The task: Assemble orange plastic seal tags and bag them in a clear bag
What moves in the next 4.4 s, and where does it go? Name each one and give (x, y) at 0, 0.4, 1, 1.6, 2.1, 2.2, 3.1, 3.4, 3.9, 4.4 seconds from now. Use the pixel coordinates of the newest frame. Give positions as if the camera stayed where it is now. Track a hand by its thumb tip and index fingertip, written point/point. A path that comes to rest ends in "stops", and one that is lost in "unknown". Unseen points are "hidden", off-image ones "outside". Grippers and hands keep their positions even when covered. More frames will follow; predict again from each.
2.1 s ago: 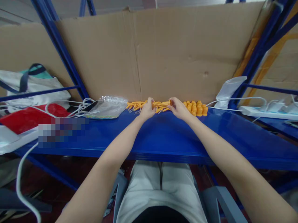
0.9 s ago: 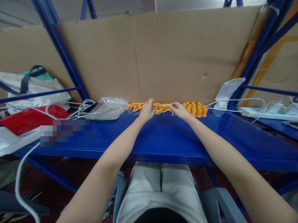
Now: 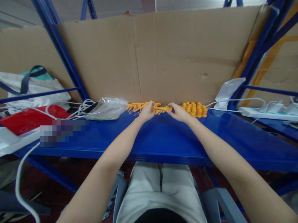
orange plastic cap: (168, 109) (170, 113) (173, 112) (176, 115) hidden hidden hidden hidden hidden hidden
orange stem with metal spiral: hidden hidden hidden (152, 110) (153, 112) (152, 112) (152, 113) (152, 114) (152, 117) (156, 116)
left hand: (154, 111)/(155, 106) (157, 113)/(160, 109) (150, 112)/(152, 107) (152, 111)/(154, 107) (149, 110)/(153, 107) (150, 112)/(153, 106) (150, 110)/(154, 111) (149, 113)/(154, 109) (148, 117)/(152, 113) (152, 116)/(153, 115)
right hand: (167, 111)/(165, 106) (166, 114)/(164, 112) (171, 113)/(169, 110) (175, 117)/(171, 115) (172, 117)/(169, 114) (171, 117)/(169, 115) (166, 120)/(162, 120) (165, 121)/(163, 121) (171, 115)/(168, 114) (175, 119)/(174, 110)

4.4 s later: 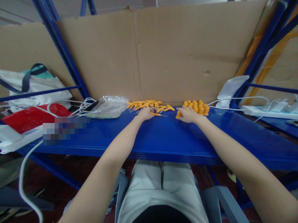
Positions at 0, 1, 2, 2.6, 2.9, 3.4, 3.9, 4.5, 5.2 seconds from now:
orange plastic cap: (179, 114) (177, 113) (171, 111) stops
left hand: (153, 115)/(154, 114) (157, 112)/(158, 110) (158, 113)/(158, 109) (159, 112)/(159, 108) (158, 112)/(159, 109) (158, 113)/(159, 109) stops
right hand: (177, 117)/(175, 109) (176, 114)/(174, 112) (172, 113)/(170, 106) (171, 112)/(172, 110) (171, 111)/(173, 113) (171, 110)/(174, 114) (171, 113)/(171, 109) (169, 111)/(173, 113) (169, 114)/(168, 109)

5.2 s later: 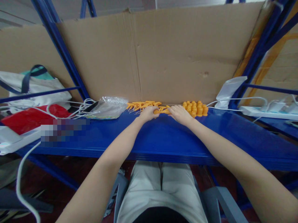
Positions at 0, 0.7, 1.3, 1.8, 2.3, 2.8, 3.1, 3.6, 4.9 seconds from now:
orange plastic cap: (169, 111) (169, 112) (172, 115) (170, 111) (171, 113) (171, 113) (170, 112) (171, 110) (176, 112)
left hand: (158, 114)/(159, 112) (162, 113)/(160, 110) (162, 114)/(161, 111) (161, 112)/(159, 109) (161, 113)/(159, 109) (161, 113)/(160, 109) (161, 113)/(159, 109) (160, 111)/(160, 103) (161, 116)/(162, 115)
right hand: (168, 115)/(168, 110) (167, 115)/(168, 111) (167, 116)/(167, 116) (170, 114)/(169, 109) (169, 117)/(171, 117) (169, 115)/(173, 119) (169, 114)/(172, 116) (169, 112)/(171, 109) (170, 113)/(171, 110)

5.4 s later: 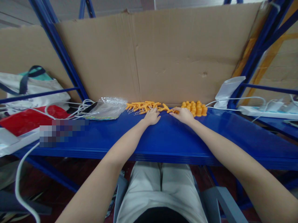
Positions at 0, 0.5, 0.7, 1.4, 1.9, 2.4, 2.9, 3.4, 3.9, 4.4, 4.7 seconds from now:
left hand: (160, 116)/(160, 115) (153, 109)/(156, 110) (153, 106)/(156, 106) (168, 117)/(168, 112) (157, 117)/(163, 115) (158, 119)/(161, 118) (158, 118)/(161, 117) (158, 116)/(161, 114) (158, 115)/(160, 111) stops
right hand: (170, 112)/(172, 110) (169, 116)/(171, 114) (170, 115)/(172, 112) (173, 115)/(173, 111) (177, 112)/(173, 109) (183, 106)/(178, 104) (181, 120)/(183, 116) (179, 118)/(179, 115) (176, 116)/(175, 114) (177, 114)/(175, 112) (177, 114)/(175, 113)

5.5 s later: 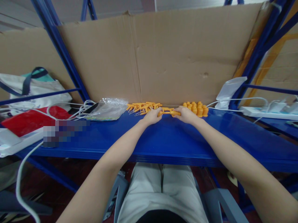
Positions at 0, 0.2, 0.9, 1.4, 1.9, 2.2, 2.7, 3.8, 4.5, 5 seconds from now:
right hand: (174, 115)/(171, 112) (174, 115)/(172, 113) (173, 115)/(170, 109) (172, 111)/(175, 116) (173, 113)/(173, 109) (173, 112)/(174, 114) (172, 112)/(172, 109) (171, 108)/(173, 114) (170, 111)/(173, 111) (173, 106)/(175, 115)

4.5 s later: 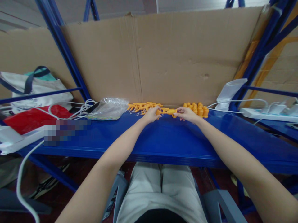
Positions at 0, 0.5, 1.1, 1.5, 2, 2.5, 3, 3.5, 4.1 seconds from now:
orange stem with metal spiral: (162, 112) (163, 112) (163, 112) (162, 112) (163, 109) (165, 107) (166, 108) stops
left hand: (160, 116)/(161, 111) (161, 116)/(161, 111) (160, 116)/(161, 111) (160, 116)/(161, 111) (160, 114)/(161, 104) (165, 119)/(165, 115) (165, 118)/(164, 115) (163, 117)/(163, 116) (163, 116)/(163, 117)
right hand: (170, 112)/(173, 112) (173, 107)/(175, 115) (172, 109)/(176, 116) (175, 105)/(174, 113) (174, 111)/(174, 106) (178, 110)/(173, 106) (173, 113)/(169, 111) (173, 115)/(170, 113) (173, 115)/(172, 114)

